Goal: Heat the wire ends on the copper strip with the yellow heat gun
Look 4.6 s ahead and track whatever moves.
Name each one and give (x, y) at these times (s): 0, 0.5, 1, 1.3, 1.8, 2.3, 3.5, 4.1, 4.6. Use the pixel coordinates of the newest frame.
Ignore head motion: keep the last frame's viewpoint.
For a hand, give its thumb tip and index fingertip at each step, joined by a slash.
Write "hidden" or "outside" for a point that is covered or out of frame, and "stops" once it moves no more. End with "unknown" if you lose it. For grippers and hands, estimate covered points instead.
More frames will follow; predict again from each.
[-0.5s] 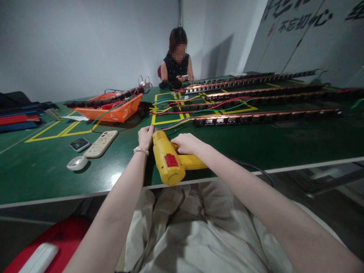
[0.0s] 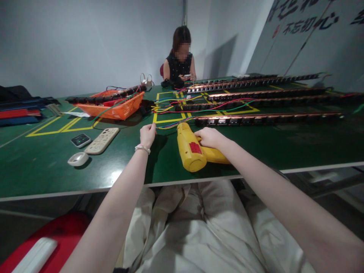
yellow heat gun: (195, 149) (206, 143) (192, 152) (181, 154) (175, 158) (198, 150) (191, 148) (185, 148) (199, 144)
left hand: (154, 124)/(156, 134) (155, 123)/(156, 133) (154, 119)/(157, 133) (154, 120)/(156, 133) (153, 121)/(153, 132) (156, 128)/(157, 135) (165, 124)/(166, 125) (164, 121)/(166, 120) (164, 122)/(166, 121)
right hand: (199, 142)/(196, 141) (212, 136)/(206, 134) (197, 142)/(193, 142) (187, 145)/(184, 144) (180, 148)/(178, 146) (202, 142)/(199, 141) (195, 138)/(192, 138) (190, 140)/(188, 139) (204, 137)/(200, 137)

